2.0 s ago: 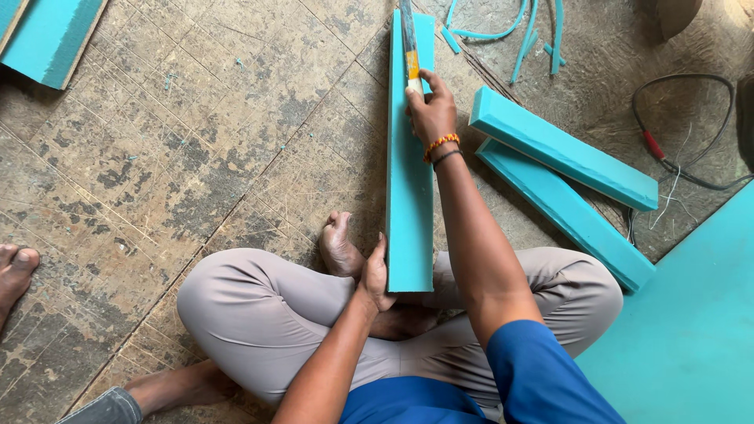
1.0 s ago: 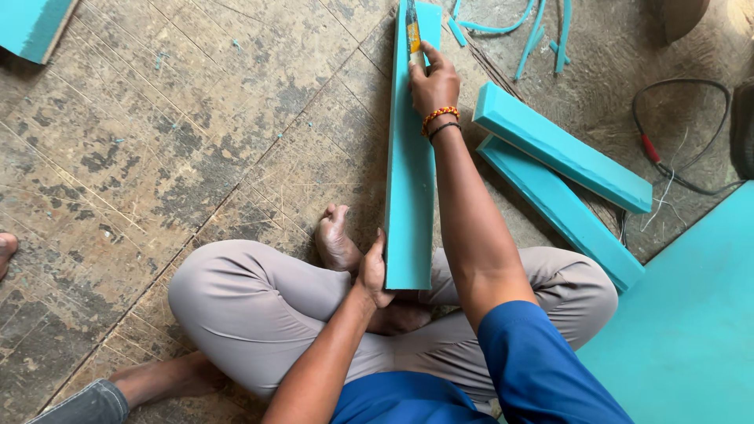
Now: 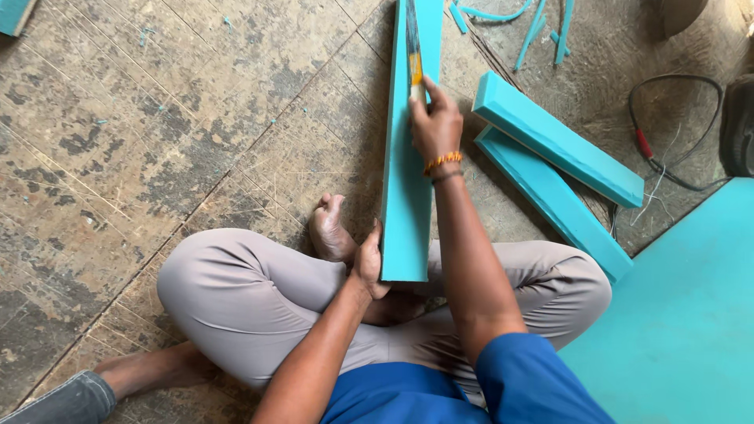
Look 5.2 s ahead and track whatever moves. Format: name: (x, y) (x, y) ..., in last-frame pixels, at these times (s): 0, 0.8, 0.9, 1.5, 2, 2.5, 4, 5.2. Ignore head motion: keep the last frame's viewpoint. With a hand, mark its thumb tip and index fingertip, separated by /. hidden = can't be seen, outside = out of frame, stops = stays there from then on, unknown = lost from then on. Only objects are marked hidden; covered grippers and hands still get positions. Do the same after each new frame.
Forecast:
long turquoise foam-padded board: (409, 139) (412, 141) (411, 138) (416, 136) (421, 128) (406, 100) (407, 99) (410, 105)
hacksaw blade knife with yellow and taped handle: (415, 49) (413, 54) (412, 83) (411, 117) (412, 138) (393, 76) (389, 167) (391, 231)
long thin turquoise foam strip: hidden hidden hidden (388, 48) (381, 68) (374, 51) (347, 98) (359, 95)
left hand: (378, 218)/(405, 227) (378, 222)/(405, 232) (378, 220)/(406, 230) (379, 222)/(408, 225) (380, 211)/(412, 215) (367, 185)/(399, 184) (372, 175)/(396, 176) (354, 168)/(407, 168)
right hand: (414, 93)/(425, 72) (411, 97)/(423, 77) (411, 126)/(424, 105) (412, 176)/(424, 151) (414, 206)/(426, 180) (402, 144)/(413, 122) (397, 240)/(407, 213) (403, 314)/(412, 287)

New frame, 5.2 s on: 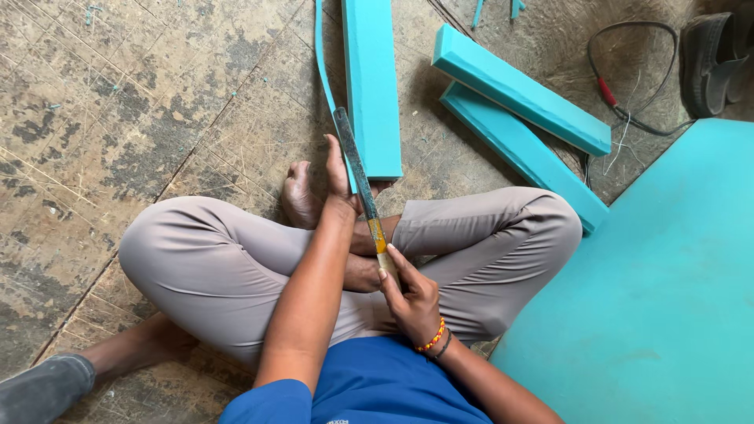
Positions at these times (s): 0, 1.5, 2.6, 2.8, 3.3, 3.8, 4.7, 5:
long turquoise foam-padded board: (371, 65) (379, 51) (339, 32) (350, 42) (348, 34) (344, 33) (335, 33) (325, 20)
hacksaw blade knife with yellow and taped handle: (364, 188) (331, 63) (224, 75) (215, 54) (195, 18) (236, 97) (273, 47) outside
long thin turquoise foam strip: (320, 59) (296, 10) stops
small turquoise foam offcut: hidden hidden hidden hidden hidden hidden (255, 1) outside
left hand: (323, 133)/(376, 130) (213, 34)/(260, 57) (182, 67)/(232, 45) (191, 64)/(230, 44) (195, 66)/(234, 45) (192, 68)/(227, 44) (172, 72)/(231, 42) (252, 82)/(211, 23)
right hand: (384, 269)/(390, 241) (359, 171)/(360, 148) (280, 164)/(279, 127) (269, 146)/(271, 109) (249, 112)/(251, 75) (285, 186)/(286, 149) (323, 162)/(330, 123) (415, 87)/(419, 68)

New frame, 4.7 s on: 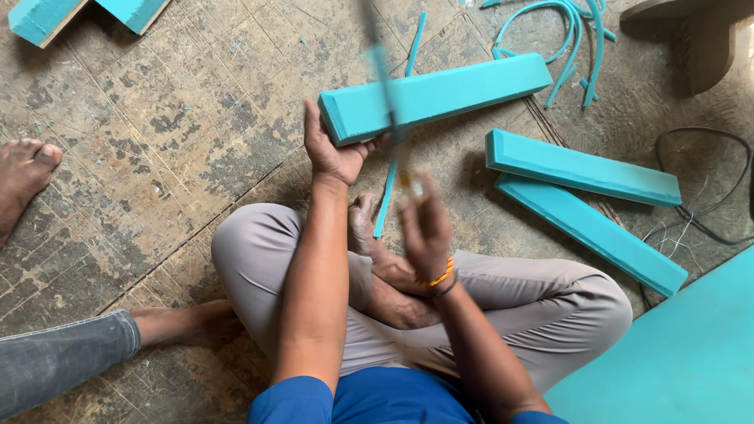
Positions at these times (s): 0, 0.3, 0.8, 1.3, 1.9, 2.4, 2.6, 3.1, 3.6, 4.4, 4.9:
long turquoise foam-padded board: (439, 95) (439, 87) (324, 96) (402, 137) (431, 173) (418, 187) (420, 193) (421, 181) (421, 177) stops
hacksaw blade knife with yellow and taped handle: (389, 100) (537, 78) (536, 96) (539, 88) (500, 118) (482, 69) (438, 68) (428, 53) (426, 48) (424, 84) (424, 111)
small turquoise foam offcut: (378, 61) (549, 35) (495, 90) (461, 125) stops
left hand: (302, 106)/(349, 89) (369, 127)/(344, 75) (171, 39)/outside outside (415, 49)/(442, 75) (422, 164)/(392, 152) (413, 161)/(402, 152) (413, 160)/(402, 145) (409, 154)/(400, 144) (400, 152)/(400, 146) (399, 150)/(401, 145)
right hand: (405, 202)/(420, 170) (503, 153)/(509, 137) (510, 166)/(516, 160) (520, 159)/(519, 151) (466, 171)/(465, 172) (460, 138)/(466, 130) (434, 123)/(448, 105) (426, 97)/(438, 80) (425, 85)/(436, 67) (424, 131)/(435, 111) (424, 155)/(434, 134)

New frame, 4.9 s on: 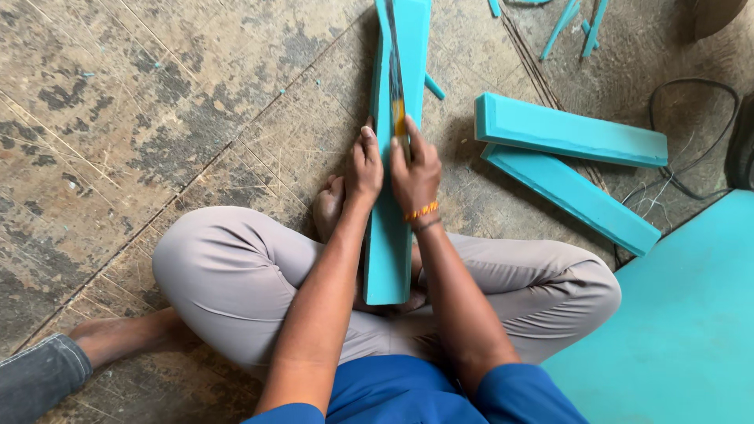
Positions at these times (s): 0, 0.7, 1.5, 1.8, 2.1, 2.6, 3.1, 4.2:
long turquoise foam-padded board: (391, 153) (408, 136) (407, 120) (412, 120) (416, 116) (421, 118) (421, 121) (419, 111)
hacksaw blade knife with yellow and taped handle: (396, 80) (419, 68) (419, 47) (419, 35) (422, 79) (417, 112) (419, 100) (408, 135)
long thin turquoise foam strip: hidden hidden hidden hidden hidden (402, 43) (403, 49) (392, 76)
left hand: (367, 128)/(370, 117) (359, 110)/(376, 108) (368, 165)/(388, 174) (377, 180)/(407, 190) (379, 179)/(404, 183) (382, 180)/(405, 178) (383, 179)/(408, 180) (373, 173)/(408, 172)
right hand: (396, 135)/(408, 110) (414, 127)/(429, 103) (423, 93)/(438, 70) (422, 75)/(432, 55) (420, 131)/(434, 108) (418, 167)/(431, 145) (420, 154)/(434, 133) (416, 200)/(431, 178)

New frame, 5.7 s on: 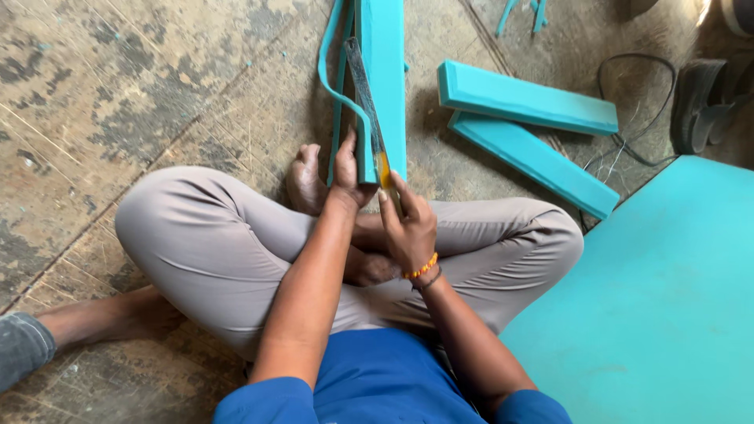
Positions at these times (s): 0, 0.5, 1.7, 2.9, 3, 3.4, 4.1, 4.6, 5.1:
long turquoise foam-padded board: (383, 61) (382, 67) (382, 31) (394, 15) (395, 13) (392, 1) (398, 31) (405, 32) (397, 27)
hacksaw blade knife with yellow and taped handle: (372, 124) (372, 142) (392, 1) outside outside outside outside (300, 7) (296, 17)
long thin turquoise foam strip: (324, 73) (321, 91) (275, 45) (318, 25) stops
left hand: (351, 125)/(376, 125) (353, 124)/(377, 128) (302, 97)/(344, 92) (246, 83)/(270, 66) (251, 77)/(280, 60) (248, 67)/(277, 56) (211, 32)/(271, 18) (220, 53)/(264, 12) (221, 50)/(270, 29)
right hand: (383, 187)/(393, 164) (384, 211)/(393, 186) (414, 132)/(417, 109) (352, 62)/(352, 59) (353, 59)/(352, 55) (368, 61)/(366, 53) (370, 101)/(369, 87) (339, 139)/(335, 115) (330, 142)/(328, 114)

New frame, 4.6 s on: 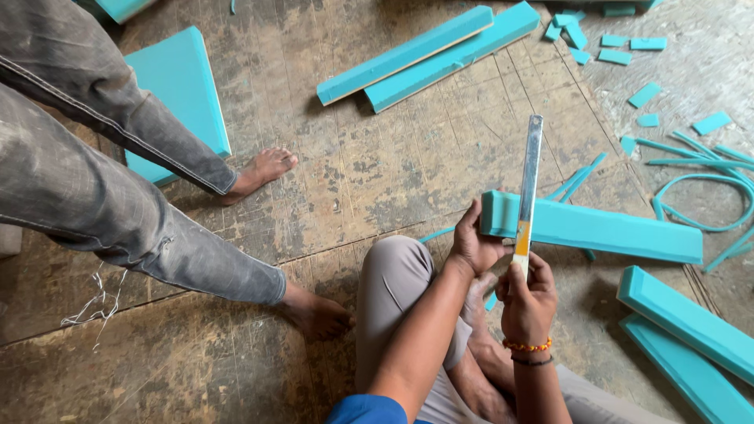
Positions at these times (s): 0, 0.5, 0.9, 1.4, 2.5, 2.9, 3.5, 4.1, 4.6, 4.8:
long turquoise foam-padded board: (593, 230) (587, 228) (593, 223) (589, 224) (588, 220) (586, 219) (585, 219) (631, 233) (738, 362) (738, 362)
hacksaw blade knife with yellow and taped handle: (528, 194) (523, 198) (524, 191) (511, 202) (493, 188) (491, 217) (476, 231) (666, 242) (682, 253) (625, 249)
long thin turquoise foam strip: (561, 200) (561, 200) (561, 200) (561, 200) (561, 200) (561, 200) (561, 200) (561, 200) (561, 200) (572, 222)
long thin turquoise foam strip: (551, 196) (551, 196) (551, 196) (551, 196) (551, 196) (551, 196) (551, 196) (551, 196) (551, 196) (536, 224)
small turquoise foam offcut: hidden hidden hidden (485, 218) (477, 214) (480, 217) (461, 284) (470, 294) (480, 264) (483, 253)
left hand: (470, 201)/(501, 194) (465, 203)/(496, 204) (462, 200)/(493, 200) (464, 205)/(488, 199) (459, 200)/(486, 206) (463, 199)/(492, 207) (450, 199)/(495, 208) (509, 231)/(510, 218) (584, 264)/(575, 242) (568, 228)/(562, 236)
right hand: (517, 271)/(520, 257) (510, 270)/(516, 254) (510, 268)/(515, 252) (498, 281)/(511, 262) (490, 262)/(502, 241) (491, 289)/(504, 265) (482, 311)/(497, 286) (558, 315)/(568, 310) (575, 320)/(584, 317) (541, 313)/(545, 310)

